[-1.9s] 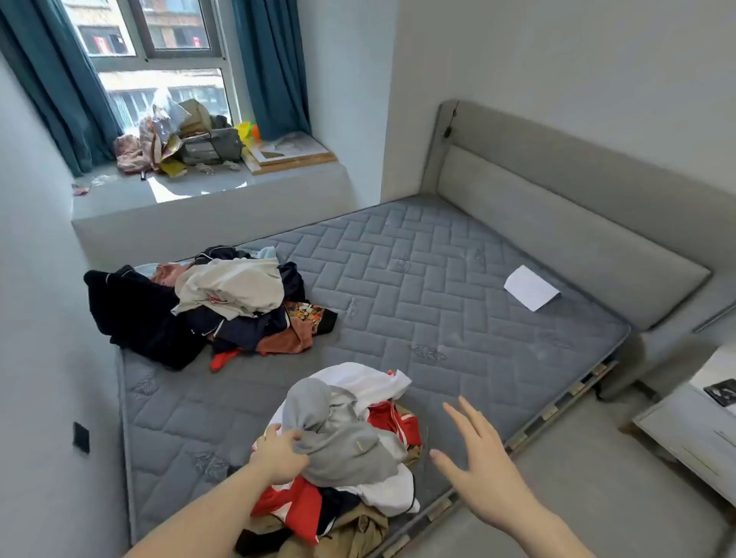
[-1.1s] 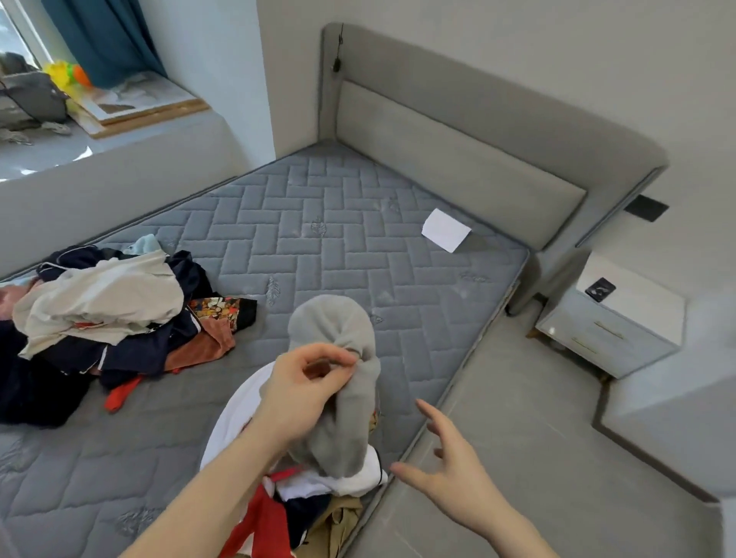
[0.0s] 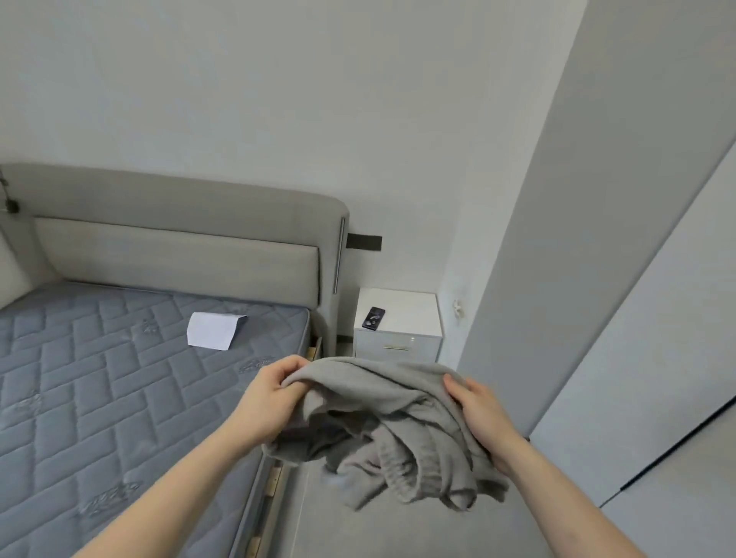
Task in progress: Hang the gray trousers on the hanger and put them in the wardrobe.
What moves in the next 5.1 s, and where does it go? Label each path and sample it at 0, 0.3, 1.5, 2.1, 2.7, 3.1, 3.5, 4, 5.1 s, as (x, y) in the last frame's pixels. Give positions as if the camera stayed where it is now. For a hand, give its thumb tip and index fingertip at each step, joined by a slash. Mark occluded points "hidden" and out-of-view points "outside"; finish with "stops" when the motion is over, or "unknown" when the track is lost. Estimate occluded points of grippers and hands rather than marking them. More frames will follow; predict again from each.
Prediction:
gray trousers: (385, 420) (339, 401) outside outside outside outside outside outside hidden
red and white jacket: outside outside outside outside outside outside outside outside (450, 423)
left hand: (305, 387)/(320, 387) (338, 333)/(343, 350) outside outside outside outside outside outside (404, 415)/(405, 415)
right hand: (443, 376)/(426, 384) (371, 417)/(373, 391) outside outside outside outside outside outside (454, 306)/(434, 319)

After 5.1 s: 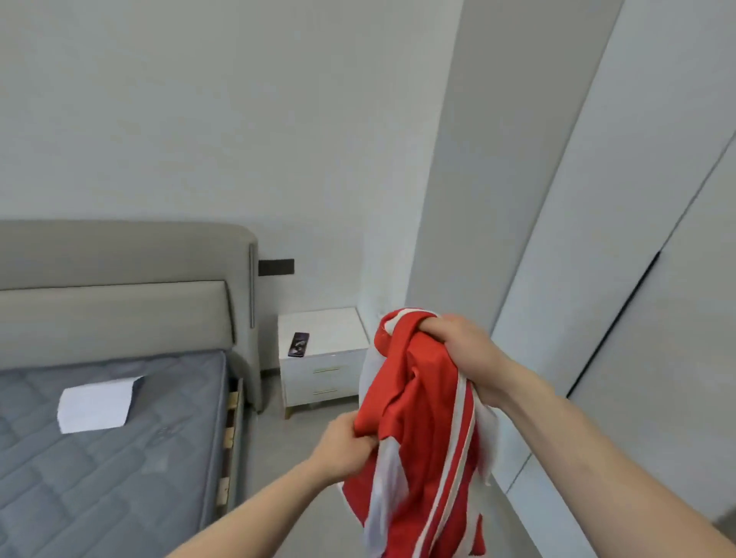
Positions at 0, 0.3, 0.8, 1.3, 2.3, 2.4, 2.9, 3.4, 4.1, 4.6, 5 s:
red and white jacket: (420, 437) (464, 419) (479, 314) (513, 270) (493, 270) (491, 271) (483, 318) (493, 357) (473, 315) (454, 282) (443, 283)
white wardrobe door with black handle: (661, 391) (661, 391) (661, 391) outside outside outside outside outside outside stops
left hand: (374, 443)/(377, 443) (386, 346)/(394, 354) (526, 262)/(531, 268) (521, 231)/(535, 234) (509, 241)/(519, 246) (507, 241)/(516, 246) (512, 269)/(523, 275) (532, 290)/(544, 296) (503, 259)/(513, 264) (471, 237)/(484, 241) (456, 238)/(467, 242)
right hand: (414, 326)/(396, 342) (549, 354)/(546, 374) (627, 315)/(642, 301) (656, 276)/(647, 274) (626, 273)/(642, 271) (622, 274)/(637, 272) (598, 303)/(618, 313) (691, 390)/outside (598, 307)/(638, 298) (613, 261)/(647, 264) (609, 269)/(624, 274)

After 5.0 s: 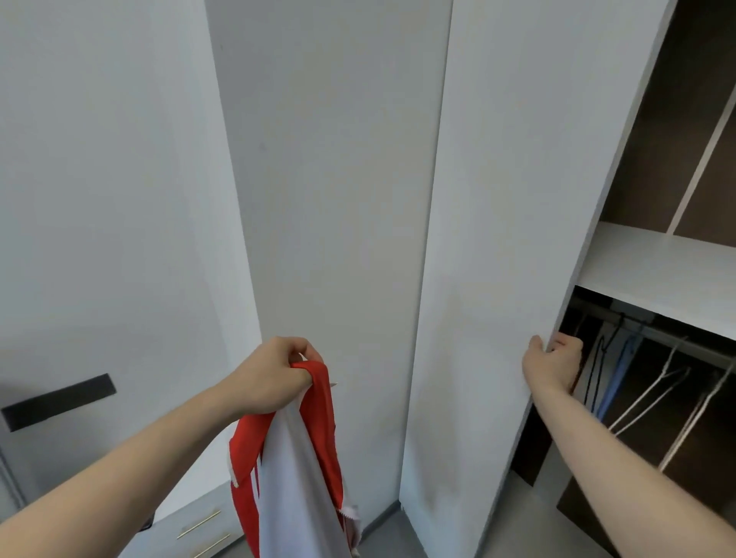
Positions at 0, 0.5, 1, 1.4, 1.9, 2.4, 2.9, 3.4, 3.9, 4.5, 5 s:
red and white jacket: (293, 466) (287, 473) (267, 493) (262, 529) outside outside (389, 475) (410, 436) (424, 493) outside outside
plain white wardrobe door: (512, 265) (435, 272) (300, 349) stops
peach wire hanger: (696, 416) (696, 416) (696, 416) (696, 416) (696, 416) (696, 416) (694, 428) (689, 413) (698, 410) outside outside
left hand: (297, 376)/(320, 377) (293, 385)/(315, 387) (268, 403)/(289, 406) (289, 414)/(310, 416) (284, 496)/(264, 489) (377, 447)/(353, 454) (432, 413)/(390, 416) (430, 381)/(397, 390) (419, 417)/(388, 431) (332, 546)/outside outside
right hand: (534, 339)/(552, 341) (416, 351)/(428, 354) (341, 405)/(348, 387) (305, 477)/(309, 466) (392, 444)/(397, 479) (504, 473)/(515, 501) (660, 470)/(696, 489) (654, 446)/(660, 454) (671, 449)/(656, 440) outside outside

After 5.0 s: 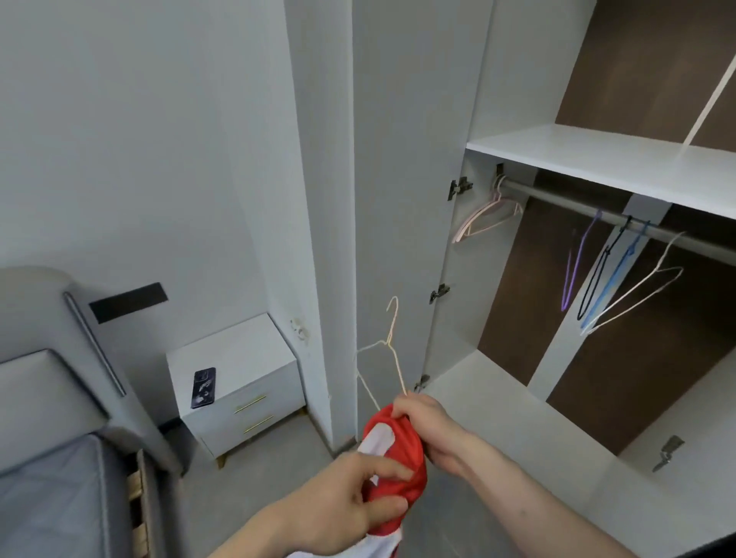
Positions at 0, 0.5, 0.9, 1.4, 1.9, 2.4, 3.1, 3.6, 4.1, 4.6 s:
red and white jacket: (385, 477) (438, 467) (450, 453) (385, 446) (278, 440) (226, 413) (289, 372) (330, 357) (285, 364) (281, 369)
peach wire hanger: (385, 362) (354, 325) (427, 298) (385, 313) (351, 328) (330, 355) (342, 322) (375, 310) (380, 317) (362, 297)
left hand: (408, 499)/(416, 484) (393, 436)/(393, 397) (377, 434)/(375, 438) (346, 389)/(321, 401) (270, 353)/(272, 357) (224, 337)/(232, 327) (293, 294)/(301, 289) (304, 296)/(311, 258) (307, 255)/(303, 263) (274, 233)/(271, 244)
right hand: (393, 419)/(399, 413) (406, 408)/(422, 390) (461, 385)/(490, 370) (450, 379)/(478, 377) (424, 356)/(448, 388) (425, 376)/(444, 415) (390, 350)/(393, 375) (406, 333)/(414, 372) (455, 402)/(447, 392) (401, 377)/(398, 377)

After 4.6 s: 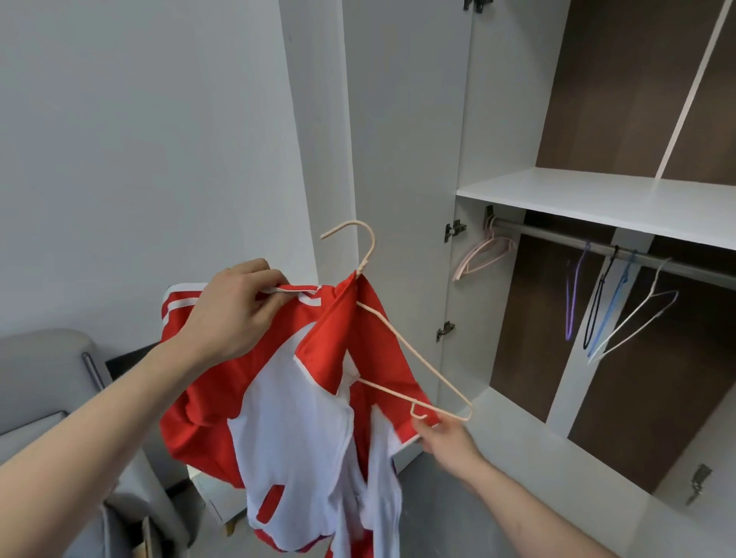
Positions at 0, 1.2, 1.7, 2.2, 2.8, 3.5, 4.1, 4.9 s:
red and white jacket: (299, 414) (388, 386) (492, 388) (633, 440) (657, 425) (623, 401) (572, 446) (631, 386)
peach wire hanger: (374, 339) (403, 244) (515, 261) (670, 296) outside (676, 325) (609, 353) (728, 276)
left hand: (291, 286)/(288, 296) (344, 279)/(336, 296) (438, 291)/(434, 272) (510, 292)/(507, 270) (554, 275)/(550, 257) (584, 225)/(601, 188) (556, 226)/(577, 202) (570, 216)/(579, 203)
right hand: (415, 417)/(411, 417) (477, 332)/(489, 361) (586, 369)/(576, 401) (680, 433)/(656, 440) (689, 427)/(666, 431) (659, 413)/(647, 416) (626, 450)/(625, 463) (694, 361)/(679, 365)

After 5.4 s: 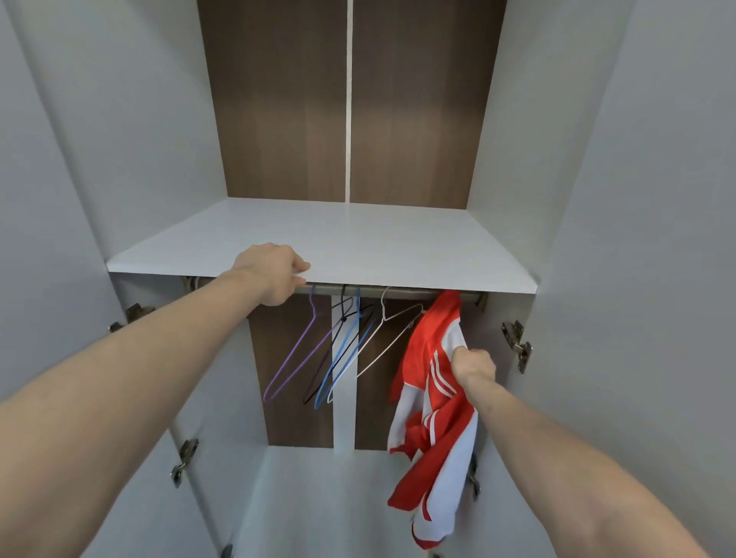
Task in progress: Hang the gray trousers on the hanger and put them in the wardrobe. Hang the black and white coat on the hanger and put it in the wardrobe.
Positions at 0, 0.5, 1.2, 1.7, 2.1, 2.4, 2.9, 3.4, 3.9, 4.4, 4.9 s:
red and white jacket: (435, 408) (438, 421) (410, 384) (416, 392) (416, 392) (416, 392) (416, 392) (416, 392) hidden hidden hidden
peach wire hanger: (452, 308) (445, 301) (440, 300) (440, 300) (440, 300) (440, 300) (440, 300) hidden hidden hidden hidden
white wire hanger: (377, 339) (377, 339) (377, 339) (383, 348) (387, 350) (387, 370) (303, 504) outside hidden hidden hidden
left hand: (304, 275)/(304, 259) (304, 270)/(303, 260) (296, 267)/(294, 267) (296, 266)/(297, 258) (294, 266)/(287, 267) (286, 289)/(295, 265) outside outside unknown
right hand: (462, 355)/(460, 361) (461, 380)/(463, 389) (386, 376)/(399, 367) (376, 386)/(379, 381) (383, 379)/(375, 373) (387, 412)/(372, 406) (304, 520)/(299, 539) outside unknown

